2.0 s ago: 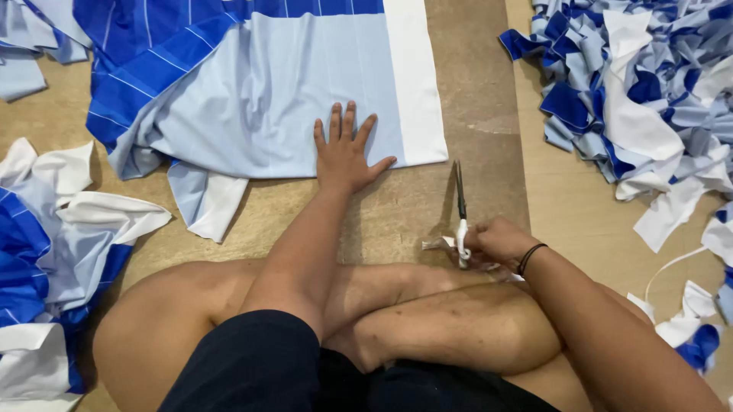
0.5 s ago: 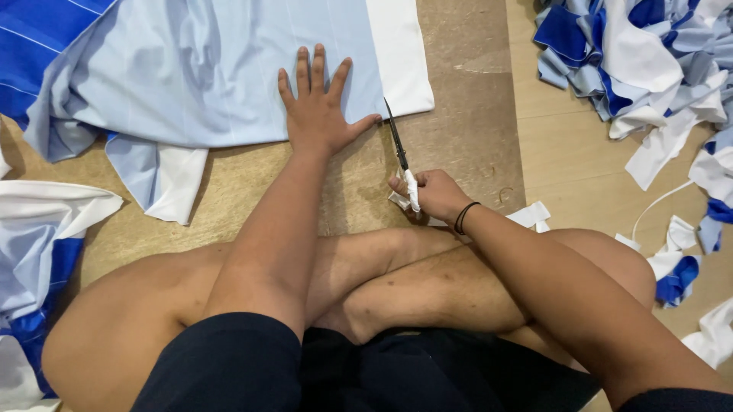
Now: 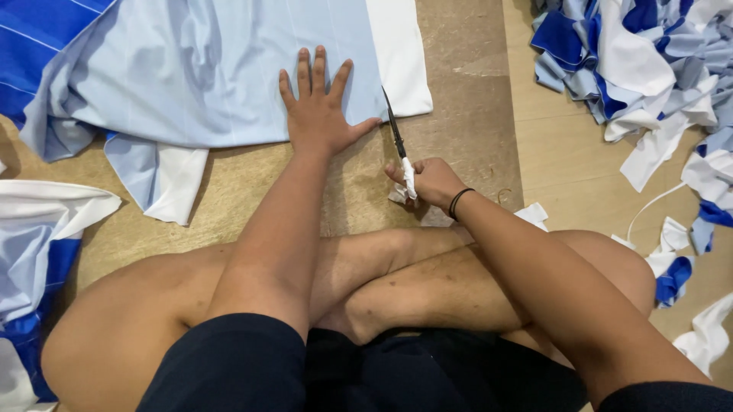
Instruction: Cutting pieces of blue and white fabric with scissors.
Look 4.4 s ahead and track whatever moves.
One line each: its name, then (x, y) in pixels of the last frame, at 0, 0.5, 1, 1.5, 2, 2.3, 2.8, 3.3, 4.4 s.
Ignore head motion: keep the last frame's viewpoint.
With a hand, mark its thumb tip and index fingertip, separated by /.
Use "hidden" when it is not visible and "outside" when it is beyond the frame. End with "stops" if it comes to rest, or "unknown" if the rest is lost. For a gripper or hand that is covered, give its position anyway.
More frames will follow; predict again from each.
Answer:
scissors with white wrapped handles: (401, 149) (389, 125) (391, 109) (388, 83) (385, 53) (383, 48) (376, 15) outside outside
right hand: (386, 168)/(404, 193) (370, 148)/(388, 171) (368, 133)/(389, 153) (368, 112)/(399, 133) (364, 76)/(392, 106) (363, 67)/(385, 93) (354, 35)/(384, 70) (349, 8)/(373, 38) outside

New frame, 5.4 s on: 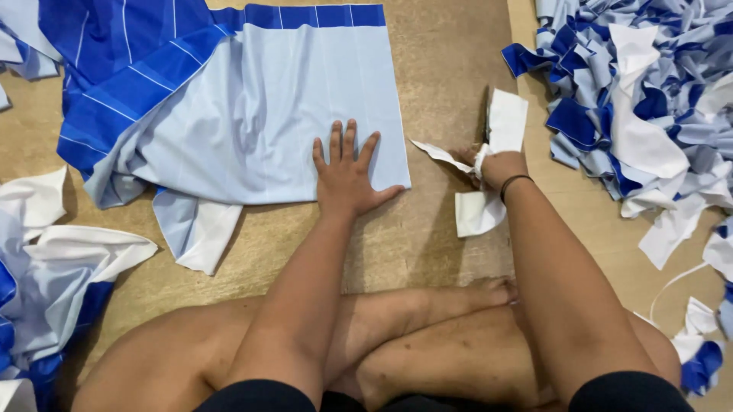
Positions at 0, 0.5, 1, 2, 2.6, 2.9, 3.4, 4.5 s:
scissors with white wrapped handles: (482, 149) (457, 204) (469, 182) (471, 183) (471, 183) (471, 183) (467, 183) (423, 245)
wide white fabric edge strip: (499, 149) (507, 205) (514, 211) stops
left hand: (400, 190)/(373, 133) (393, 178)/(375, 135) (387, 176)/(373, 134) (369, 155)/(348, 113) (370, 156)/(349, 114) (373, 158)/(348, 114) (370, 159)/(345, 116) (372, 158)/(341, 107)
right hand: (460, 154)/(483, 174) (426, 219)/(454, 237) (468, 216)/(474, 211) (372, 191)/(386, 156) (372, 192)/(387, 157) (381, 185)/(400, 152) (466, 235)/(479, 213) (419, 275)/(416, 277)

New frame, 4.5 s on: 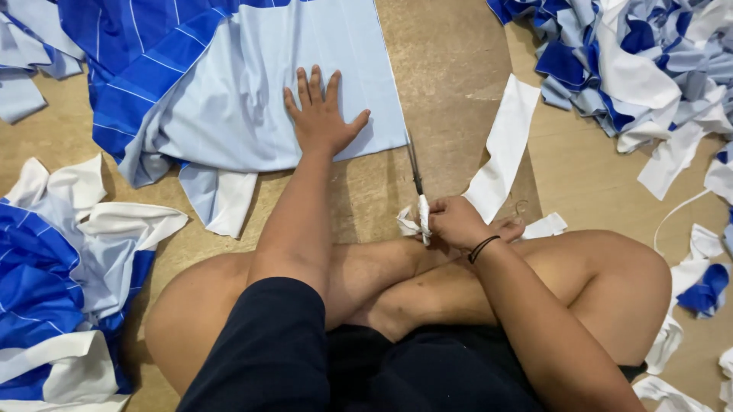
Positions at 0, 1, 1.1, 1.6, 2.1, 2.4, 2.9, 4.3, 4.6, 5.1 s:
scissors with white wrapped handles: (418, 187) (399, 186) (398, 183) (392, 179) (385, 159) (378, 141) (378, 123) (359, 58) (357, 55) (356, 43)
left hand: (366, 117)/(334, 74) (371, 157)/(338, 75) (371, 157)/(338, 75) (369, 157)/(337, 74) (367, 158)/(336, 74) (366, 157)/(336, 73) (365, 155)/(337, 75) (364, 162)/(336, 80) stops
right hand: (418, 217)/(416, 220) (388, 204)/(405, 224) (386, 203)/(404, 223) (378, 195)/(399, 218) (367, 181)/(390, 200) (361, 161)/(382, 181) (359, 150)/(383, 165) (339, 78)/(364, 100) (337, 66)/(362, 89) (337, 56)/(362, 75)

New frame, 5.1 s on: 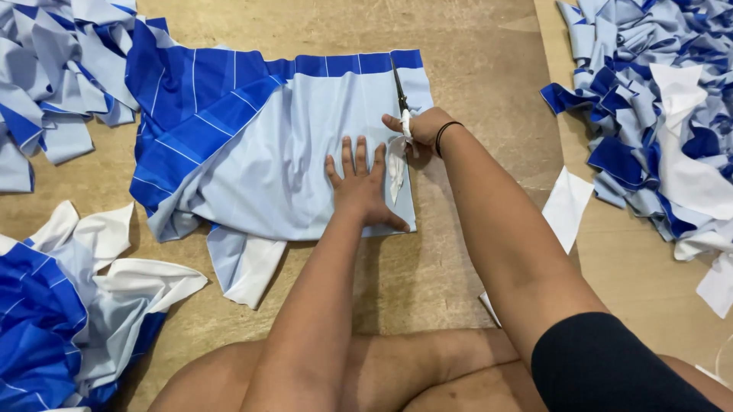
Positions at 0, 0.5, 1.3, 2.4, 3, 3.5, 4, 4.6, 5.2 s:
scissors with white wrapped handles: (402, 103) (401, 85) (587, 245) (467, 229) (475, 247) stops
wide white fabric edge strip: (565, 213) (565, 213) (565, 213) (565, 213) (565, 213) (565, 213) (570, 288) (618, 317) (676, 295)
light blue strip with royal blue end: (418, 97) (418, 97) (656, 251) (609, 250) (599, 222) (622, 204) (641, 172) stops
left hand: (404, 237)/(379, 144) (408, 238)/(381, 146) (414, 247)/(387, 156) (475, 216)/(482, 165) (603, 259)/(608, 242) (635, 243)/(623, 229) (600, 303)/(597, 290) (674, 315)/(675, 308) (563, 317)/(584, 301)
right hand: (382, 117)/(405, 136) (379, 102)/(402, 115) (572, 260)/(589, 279) (499, 284)/(494, 268) (652, 275)/(666, 235) (685, 217)/(675, 214) (694, 237)/(691, 226) (666, 326)/(671, 302) (670, 291)/(699, 285)

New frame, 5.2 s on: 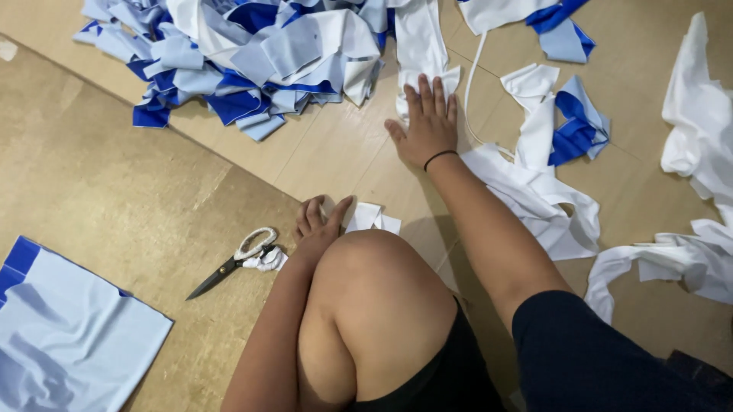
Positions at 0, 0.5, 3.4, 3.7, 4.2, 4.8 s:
large light and royal blue striped fabric: (69, 338) (69, 338) (69, 338) (68, 362) (67, 353) (35, 360)
wide white fabric edge strip: (426, 97) (521, 180) hidden hidden hidden hidden
long white fabric scrap: (419, 37) (500, 101) hidden hidden hidden hidden
tangled white fabric scraps: (543, 200) (596, 209) hidden hidden hidden hidden
left hand: (344, 232)/(350, 201) (342, 223)/(345, 193) outside outside outside outside
right hand: (387, 124)/(411, 85) (476, 191)/(514, 163) (126, 403)/(123, 391) (130, 401)/(131, 395) (116, 398)/(122, 387) outside

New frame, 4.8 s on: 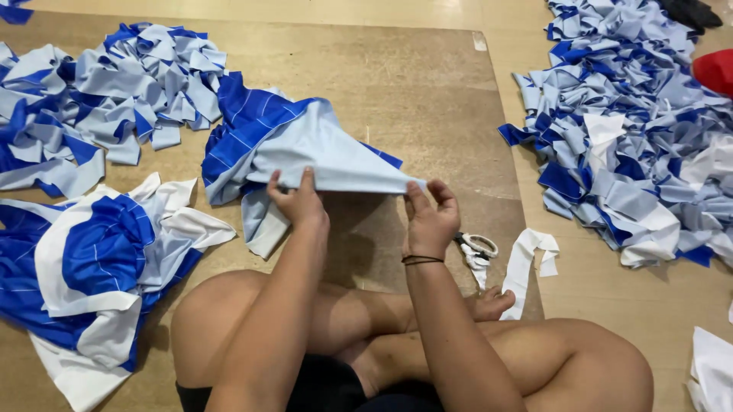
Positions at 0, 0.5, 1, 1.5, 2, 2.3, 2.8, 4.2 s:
large light and royal blue striped fabric: (298, 149) (429, 206) (360, 129) (354, 114) (337, 160) (341, 158) (341, 156) (347, 162)
left hand: (313, 168)/(299, 164) (189, 170)/(213, 154) (168, 44)/(152, 38) (238, 138)/(220, 134) (262, 200)/(240, 206) (266, 205)/(241, 211) (264, 204)/(243, 210) (404, 210)/(383, 189)
right hand: (413, 184)/(429, 182) (692, 200)/(718, 232) (570, 43)/(593, 56) (511, 140)/(529, 152) (458, 203)/(471, 202) (459, 205)/(469, 201) (461, 209)/(470, 203) (440, 199)/(472, 186)

